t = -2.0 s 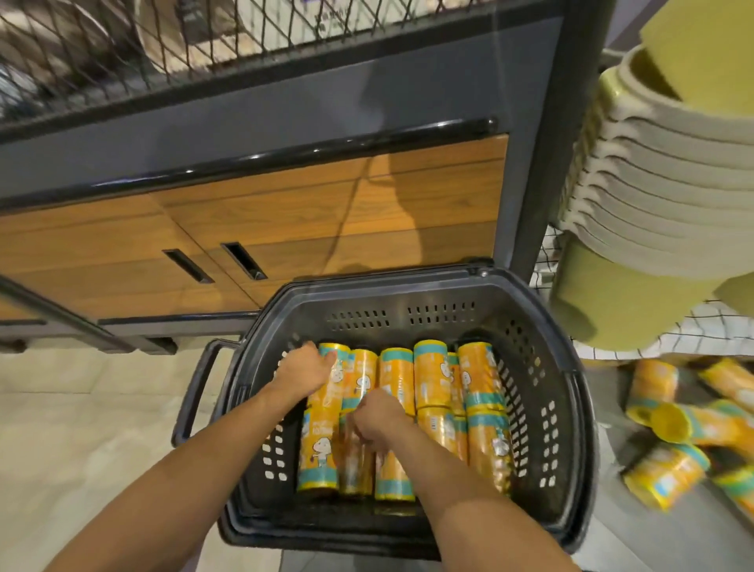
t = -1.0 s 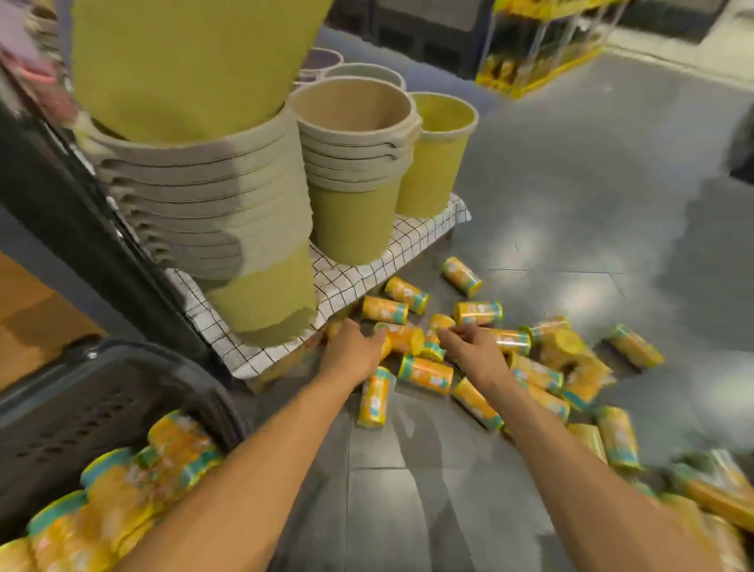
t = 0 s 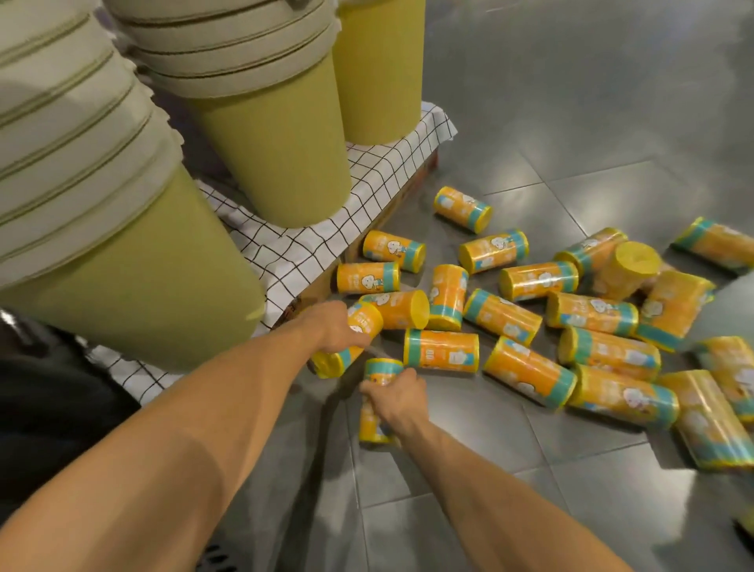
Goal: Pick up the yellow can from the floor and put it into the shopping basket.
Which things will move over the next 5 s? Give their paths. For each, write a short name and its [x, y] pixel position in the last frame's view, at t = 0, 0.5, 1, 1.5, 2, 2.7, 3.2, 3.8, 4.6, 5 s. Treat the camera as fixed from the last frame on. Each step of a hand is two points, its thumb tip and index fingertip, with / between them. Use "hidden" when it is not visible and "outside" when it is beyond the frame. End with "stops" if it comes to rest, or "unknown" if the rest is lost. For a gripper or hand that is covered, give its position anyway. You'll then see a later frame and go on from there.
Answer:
yellow can with teal band: [348, 340] [209, 268] hidden outside outside hidden hidden hidden hidden hidden
yellow can with teal band: [379, 401] [352, 381] hidden outside outside hidden hidden hidden hidden hidden
yellow can with teal band: [311, 343] [311, 343] [311, 343] [311, 343] [311, 343] [311, 343] [323, 334] [330, 343] hidden outside
yellow can with teal band: [442, 350] [442, 350] [442, 350] [442, 350] [442, 350] [442, 350] [442, 350] [429, 363] outside outside
left hand: [371, 339]/[338, 317] [299, 259]/[255, 270] outside outside outside [183, 228]/[192, 263] [354, 315]/[304, 318] [354, 342]/[315, 339] outside outside
right hand: [358, 383]/[395, 380] [306, 353]/[333, 340] unknown

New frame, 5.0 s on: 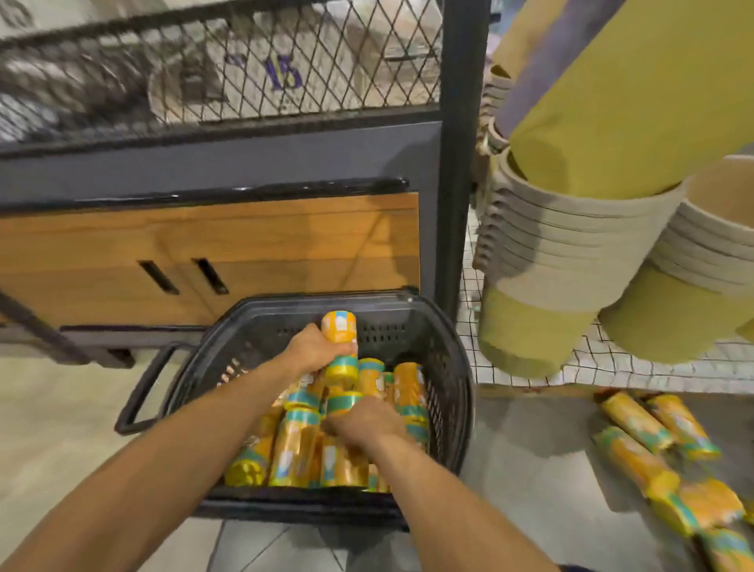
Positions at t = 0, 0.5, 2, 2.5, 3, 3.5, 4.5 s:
black shopping basket: [318, 407] [318, 407] [338, 417] [420, 432] [452, 441] [481, 458] [497, 466]
yellow can with teal band: [341, 347] [346, 367] [549, 448] stops
yellow can with teal band: [344, 439] [337, 445] [534, 528] stops
left hand: [358, 346]/[331, 352] [363, 373]/[321, 354] [222, 390]/[195, 388] [296, 404]/[261, 393] [323, 406]/[295, 407] [346, 421]/[316, 417] [361, 421]/[333, 420]
right hand: [318, 420]/[349, 422] [345, 443]/[345, 442] [489, 436]/[519, 386] [602, 429]/[618, 381] [636, 449]/[654, 404] [676, 464]/[706, 413] [710, 480]/[727, 433]

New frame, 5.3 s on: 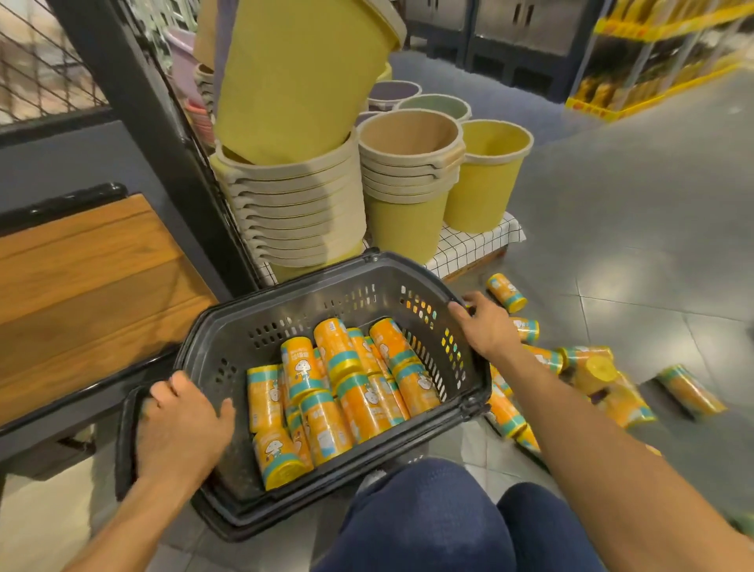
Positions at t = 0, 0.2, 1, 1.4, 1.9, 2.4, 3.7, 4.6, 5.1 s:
black shopping basket: [330, 389] [324, 361] stops
yellow can with teal band: hidden hidden [568, 450] [554, 456] [586, 458] [599, 323] [385, 336] hidden hidden
yellow can with teal band: hidden hidden [676, 569] [666, 563] [678, 545] [676, 400] [408, 390] hidden hidden
left hand: [226, 411]/[183, 400] [361, 347]/[348, 332] [592, 484]/[585, 450] [561, 491]/[570, 454] [622, 466]/[587, 440] [634, 304]/[594, 316] [394, 320]/[363, 320] [699, 392]/[694, 380] outside/[664, 571]
right hand: [452, 302]/[464, 298] [501, 309]/[502, 314] outside [633, 555]/outside [670, 526]/[699, 553] [658, 384]/[677, 387] [405, 385]/[419, 371] [724, 415]/[734, 417] outside

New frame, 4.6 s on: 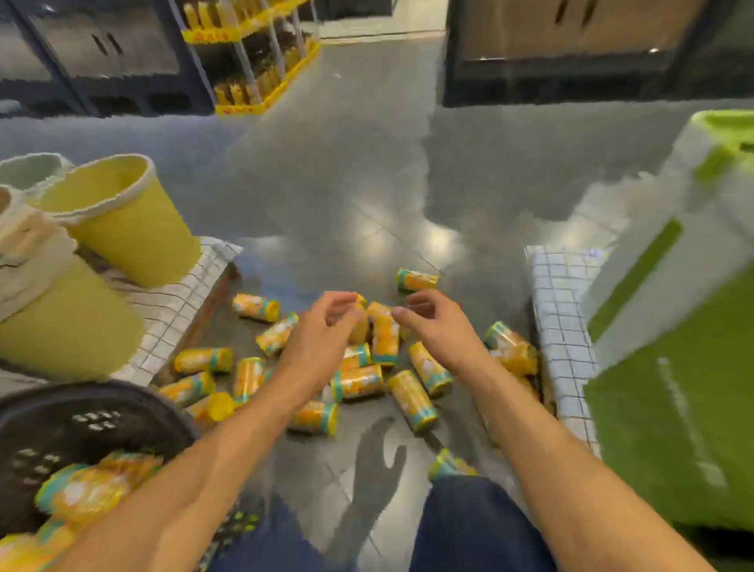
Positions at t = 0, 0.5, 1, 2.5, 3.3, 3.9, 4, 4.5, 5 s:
yellow can with teal band: [452, 468] [452, 468] [471, 484] [39, 405] [97, 450] [100, 454] [100, 453] [87, 454] [87, 454]
yellow can with teal band: [545, 465] [545, 465] [529, 474] [109, 402] [152, 476] [153, 474] [153, 472] [174, 473] [174, 473]
left hand: [361, 310]/[357, 302] [480, 444]/[470, 428] [472, 503]/[470, 467] [45, 371]/[43, 417] [95, 417]/[91, 460] [100, 415]/[97, 475] [99, 415]/[97, 474] [43, 397]/[56, 409] [314, 285]/[312, 287]
right hand: [391, 311]/[403, 304] [511, 451]/[537, 427] [544, 496]/[544, 467] [62, 421]/[137, 380] [153, 489]/[162, 457] [159, 473]/[160, 450] [158, 469]/[161, 447] [73, 413]/[106, 388] [374, 276]/[390, 276]

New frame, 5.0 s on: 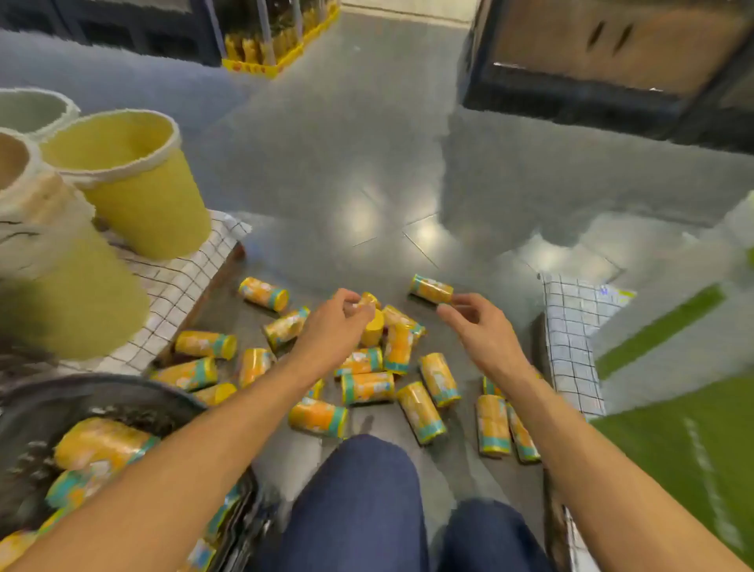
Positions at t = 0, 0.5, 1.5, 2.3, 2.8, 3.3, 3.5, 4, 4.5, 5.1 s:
yellow can with teal band: [421, 413] [421, 413] [427, 414] [306, 268] outside [41, 522] [42, 521] [29, 541] stops
yellow can with teal band: [524, 436] [524, 436] [511, 432] [411, 281] [133, 427] [123, 570] [132, 570] outside stops
left hand: [371, 305]/[363, 303] [437, 389]/[419, 398] [445, 410]/[403, 380] [318, 255]/[311, 259] [27, 407]/[18, 420] [54, 476]/outside [63, 476]/outside [43, 427]/[18, 424] [359, 281]/[346, 270] [490, 383]/[468, 382]
right hand: [436, 306]/[444, 303] [510, 403]/[524, 401] [500, 431]/[532, 420] [388, 271]/[404, 267] [81, 452]/[134, 395] outside/[137, 509] outside/[152, 512] [93, 424]/[126, 406] [426, 247]/[432, 243] [524, 377]/[532, 372]

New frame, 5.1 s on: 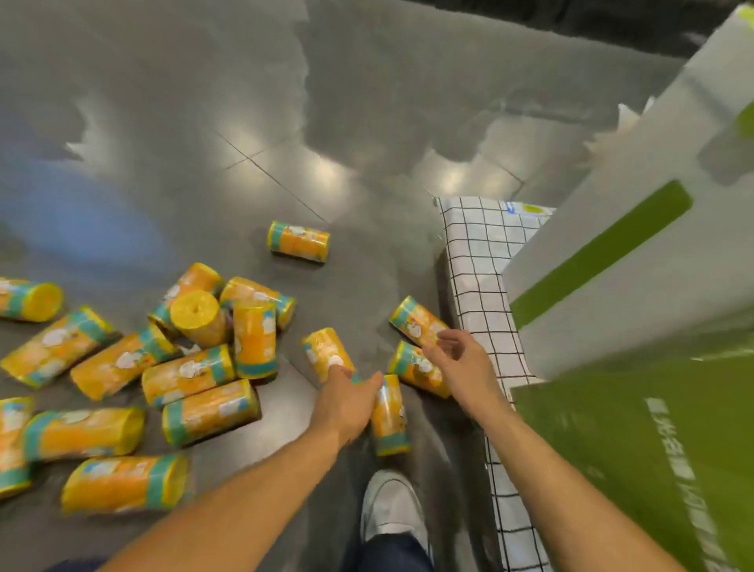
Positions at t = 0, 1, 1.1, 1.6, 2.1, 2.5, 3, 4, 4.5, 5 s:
yellow can with teal band: [389, 414] [340, 361] [302, 335] hidden hidden hidden hidden hidden hidden hidden
yellow can with teal band: [421, 369] [413, 345] [395, 324] outside hidden hidden hidden hidden hidden hidden
yellow can with teal band: [421, 323] [421, 323] [421, 323] [421, 323] [421, 323] [421, 323] [421, 323] [421, 323] [413, 323] [407, 331]
left hand: [378, 370]/[352, 371] [356, 350]/[323, 331] [323, 323]/[290, 308] unknown
right hand: [422, 351]/[433, 338] [395, 349]/[422, 328] [380, 331]/[399, 312] unknown

